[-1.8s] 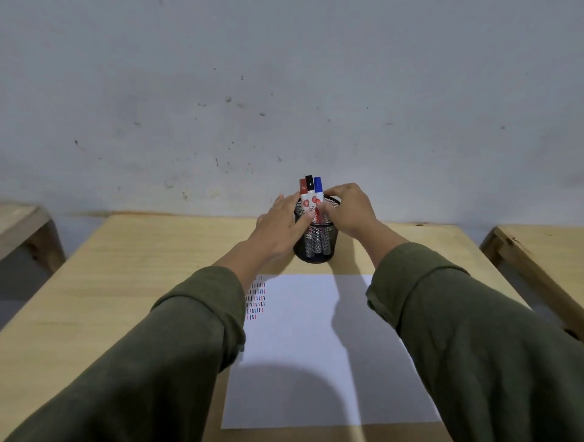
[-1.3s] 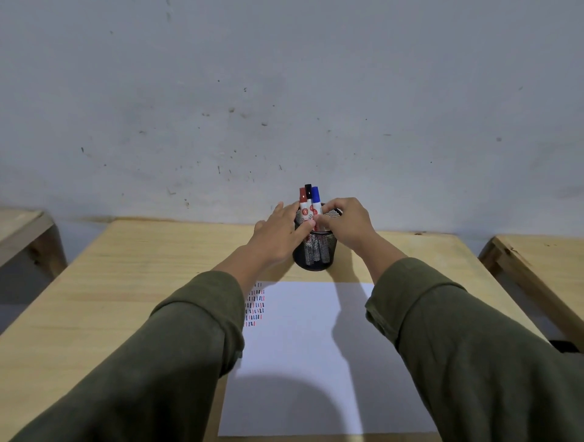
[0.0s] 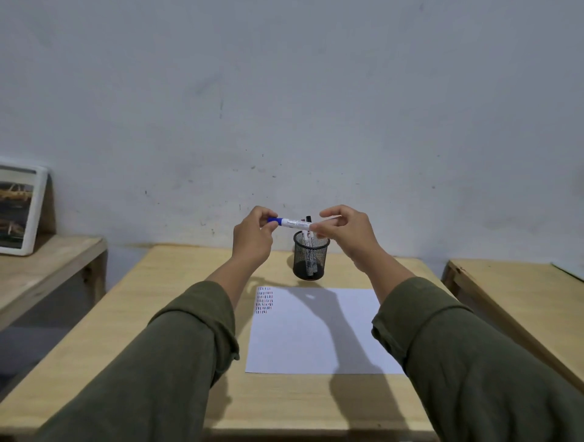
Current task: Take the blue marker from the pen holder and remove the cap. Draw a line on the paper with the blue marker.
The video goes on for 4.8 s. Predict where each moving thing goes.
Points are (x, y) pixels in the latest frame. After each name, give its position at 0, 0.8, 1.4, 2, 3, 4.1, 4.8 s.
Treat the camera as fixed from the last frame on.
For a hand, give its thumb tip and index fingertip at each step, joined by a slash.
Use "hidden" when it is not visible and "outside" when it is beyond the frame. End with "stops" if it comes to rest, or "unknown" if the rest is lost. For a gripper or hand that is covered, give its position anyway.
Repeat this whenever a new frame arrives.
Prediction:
blue marker: (303, 225) (329, 224) (314, 262) (296, 290) (297, 300) (304, 292) (318, 253)
blue marker cap: (274, 221) (290, 227) (243, 272) (240, 305) (240, 305) (238, 303) (276, 252)
left hand: (272, 220)/(276, 216) (290, 225)/(295, 226) (250, 275)/(248, 273) (250, 303)/(233, 300) (256, 314)/(232, 298) (241, 297)/(247, 297) (271, 252)/(273, 246)
right hand: (310, 229)/(319, 218) (320, 215)/(319, 222) (303, 256)/(299, 256) (278, 288)/(276, 290) (275, 306)/(274, 305) (280, 292)/(278, 289) (296, 252)/(295, 253)

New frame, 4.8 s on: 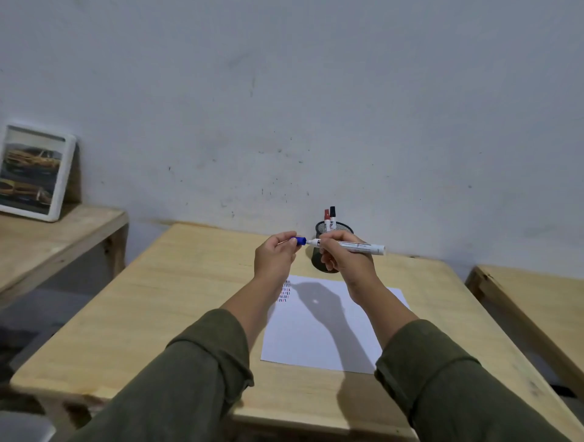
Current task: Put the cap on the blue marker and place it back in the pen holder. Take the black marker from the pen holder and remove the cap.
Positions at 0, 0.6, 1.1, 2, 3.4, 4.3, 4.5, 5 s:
blue marker: (346, 246) (347, 240) (336, 233) (356, 196) (333, 238) stops
black marker: (333, 231) (333, 231) (333, 231) (333, 231) (334, 232) (336, 206) (334, 196) (341, 200)
blue marker cap: (299, 241) (307, 238) (300, 229) (362, 174) (329, 214) stops
black marker cap: (332, 211) (332, 211) (332, 211) (332, 211) (333, 212) (335, 178) (316, 170) (301, 214)
left hand: (294, 241)/(297, 234) (304, 232)/(306, 232) (294, 224)/(296, 219) (328, 216)/(318, 205) (329, 230)/(317, 219) (340, 179)/(342, 176) (322, 172)/(324, 166) (300, 213)/(303, 212)
right hand: (322, 243)/(321, 244) (321, 237)/(324, 241) (317, 233)/(319, 225) (351, 201)/(369, 164) (333, 221)/(332, 203) (331, 191)/(345, 160) (325, 200)/(335, 177) (341, 191)/(361, 172)

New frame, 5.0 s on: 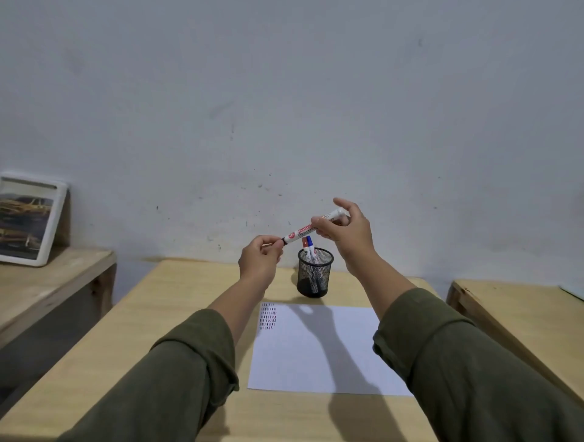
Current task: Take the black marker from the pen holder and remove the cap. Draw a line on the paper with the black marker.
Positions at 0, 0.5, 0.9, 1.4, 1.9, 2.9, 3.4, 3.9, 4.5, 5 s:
black marker: (312, 228) (325, 239) (320, 256) (308, 270) (310, 293) (304, 316) (301, 317) (302, 318) (307, 309) (323, 270)
black marker cap: (279, 243) (289, 246) (285, 262) (263, 280) (248, 308) (250, 319) (250, 319) (250, 319) (245, 314) (273, 272)
left hand: (279, 242)/(282, 241) (284, 239)/(291, 246) (279, 251)/(289, 266) (256, 273)/(264, 288) (244, 300)/(245, 304) (264, 326)/(243, 316) (265, 327)/(242, 315) (265, 327)/(243, 316) (248, 314)/(254, 309) (264, 274)/(272, 267)
right hand: (313, 220)/(330, 202) (308, 235)/(302, 238) (303, 252)/(296, 254) (292, 271)/(285, 270) (296, 290)/(289, 288) (285, 320)/(282, 318) (281, 321)/(280, 321) (284, 323)/(282, 322) (287, 310)/(284, 308) (303, 269)/(300, 269)

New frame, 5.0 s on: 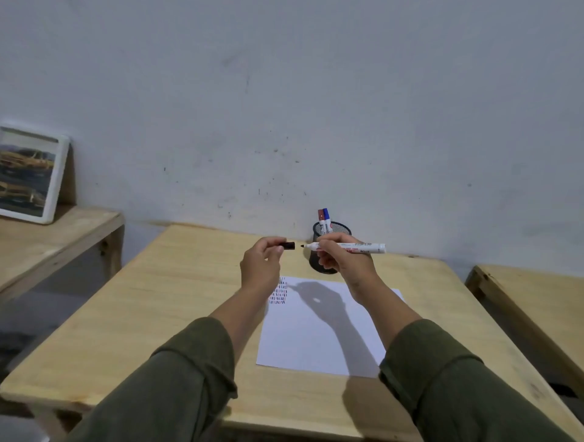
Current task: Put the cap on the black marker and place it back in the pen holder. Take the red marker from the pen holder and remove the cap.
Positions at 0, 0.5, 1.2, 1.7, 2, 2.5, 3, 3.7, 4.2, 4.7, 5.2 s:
black marker: (345, 247) (353, 233) (353, 232) (344, 231) (333, 234) (347, 196) (338, 220) (330, 236) stops
red marker: (324, 235) (324, 235) (324, 235) (324, 235) (324, 235) (324, 235) (324, 235) (324, 235) (329, 234) (332, 205) (334, 196)
black marker cap: (287, 245) (306, 233) (311, 234) (306, 230) (311, 205) (353, 172) (337, 196) (323, 213) stops
red marker cap: (321, 214) (321, 214) (321, 214) (321, 214) (321, 214) (321, 214) (321, 214) (321, 214) (329, 216) (340, 180) (307, 177)
left hand: (278, 247)/(286, 240) (297, 234)/(306, 229) (307, 227)/(315, 234) (303, 227)/(310, 228) (308, 206)/(318, 197) (324, 216)/(310, 206) (326, 227)/(318, 216) (325, 227)/(319, 218) (326, 228)/(318, 221) (343, 178)/(340, 172) (312, 174)/(311, 170)
right hand: (320, 245)/(318, 244) (327, 229)/(325, 232) (325, 231)/(328, 235) (329, 231)/(325, 225) (336, 235)/(333, 231) (347, 201)/(360, 162) (338, 220)/(334, 189) (330, 218)/(323, 198) (326, 224)/(325, 212) (334, 191)/(350, 168) (336, 203)/(343, 189)

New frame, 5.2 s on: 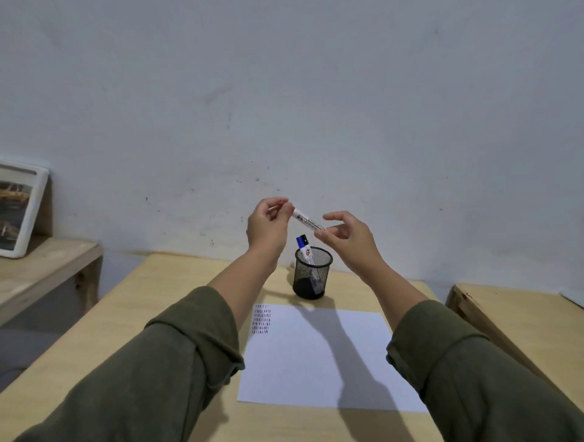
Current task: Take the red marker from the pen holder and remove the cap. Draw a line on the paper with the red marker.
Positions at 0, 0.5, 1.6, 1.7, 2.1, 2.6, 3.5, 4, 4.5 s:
red marker: (312, 225) (333, 240) (330, 291) (325, 299) (310, 311) (304, 316) (301, 317) (313, 311) (331, 273)
red marker cap: (286, 208) (293, 245) (249, 290) (249, 293) (246, 307) (243, 325) (243, 325) (261, 300) (280, 273)
left hand: (290, 204)/(289, 200) (292, 241)/(297, 242) (248, 282)/(247, 295) (249, 290)/(247, 296) (247, 319)/(245, 321) (256, 329)/(245, 328) (255, 327)/(245, 326) (244, 314)/(247, 308) (272, 272)/(276, 269)
right hand: (314, 232)/(321, 218) (312, 235)/(311, 229) (306, 289)/(298, 287) (300, 300)/(294, 293) (284, 314)/(281, 309) (279, 322)/(275, 319) (279, 325)/(275, 324) (290, 307)/(282, 309) (307, 268)/(311, 274)

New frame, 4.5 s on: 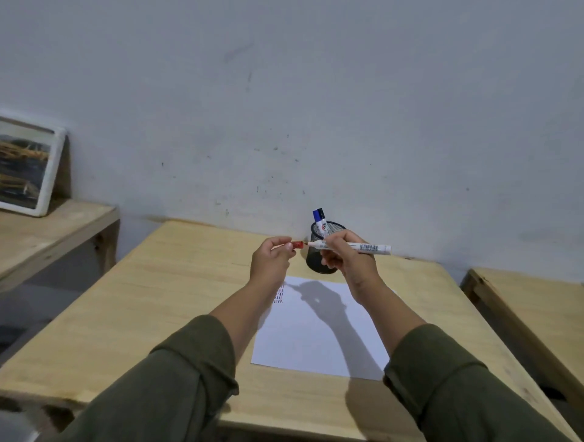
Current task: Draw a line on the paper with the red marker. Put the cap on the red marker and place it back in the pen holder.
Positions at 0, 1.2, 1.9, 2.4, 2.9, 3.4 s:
red marker: (349, 247) (357, 235) (323, 248) (347, 201) (324, 223) (319, 237)
red marker cap: (297, 244) (317, 231) (320, 210) (355, 177) (323, 200) (313, 218)
left hand: (288, 243)/(292, 240) (315, 226)/(317, 226) (317, 207)/(319, 199) (317, 224)/(307, 213) (318, 231)/(313, 221) (318, 231)/(316, 221)
right hand: (325, 241)/(329, 247) (332, 226)/(336, 235) (321, 239)/(315, 231) (347, 198)/(361, 164) (323, 215)/(321, 192) (319, 224)/(312, 210)

